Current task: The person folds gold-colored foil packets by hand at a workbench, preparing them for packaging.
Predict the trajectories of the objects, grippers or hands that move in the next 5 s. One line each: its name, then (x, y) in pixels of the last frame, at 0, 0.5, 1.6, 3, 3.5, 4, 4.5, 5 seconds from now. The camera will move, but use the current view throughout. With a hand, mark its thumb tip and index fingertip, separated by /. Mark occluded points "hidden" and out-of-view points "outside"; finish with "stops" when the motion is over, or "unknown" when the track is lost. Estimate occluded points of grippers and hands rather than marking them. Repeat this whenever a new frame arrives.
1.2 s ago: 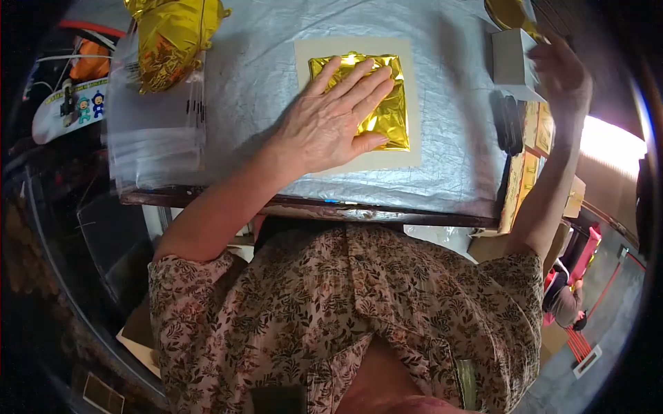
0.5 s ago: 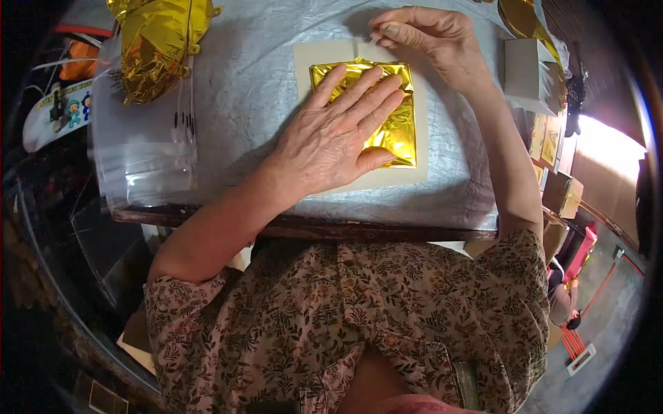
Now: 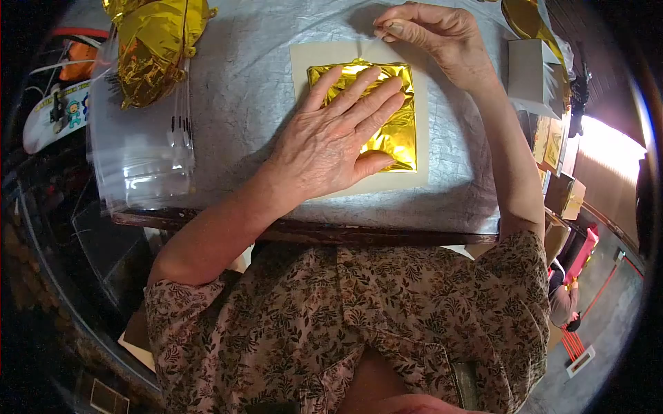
right hand: (390, 24)/(378, 18) (380, 22)/(367, 22) (379, 20)/(369, 27) (380, 15)/(368, 20) (412, 22)/(396, 24) (381, 21)/(368, 23) (407, 29)/(391, 30) (377, 22)/(366, 26)

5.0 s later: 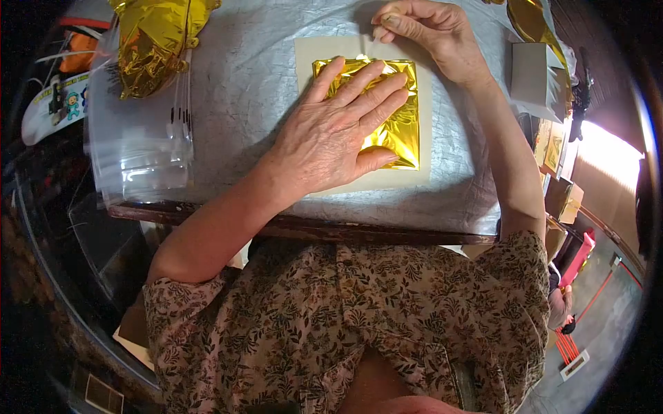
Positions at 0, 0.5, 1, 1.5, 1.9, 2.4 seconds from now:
right hand: (384, 19)/(373, 22) (390, 17)/(377, 18) (562, 53)/(558, 41) (415, 74)/(384, 54) (390, 66)/(368, 48) (373, 63)/(372, 49)

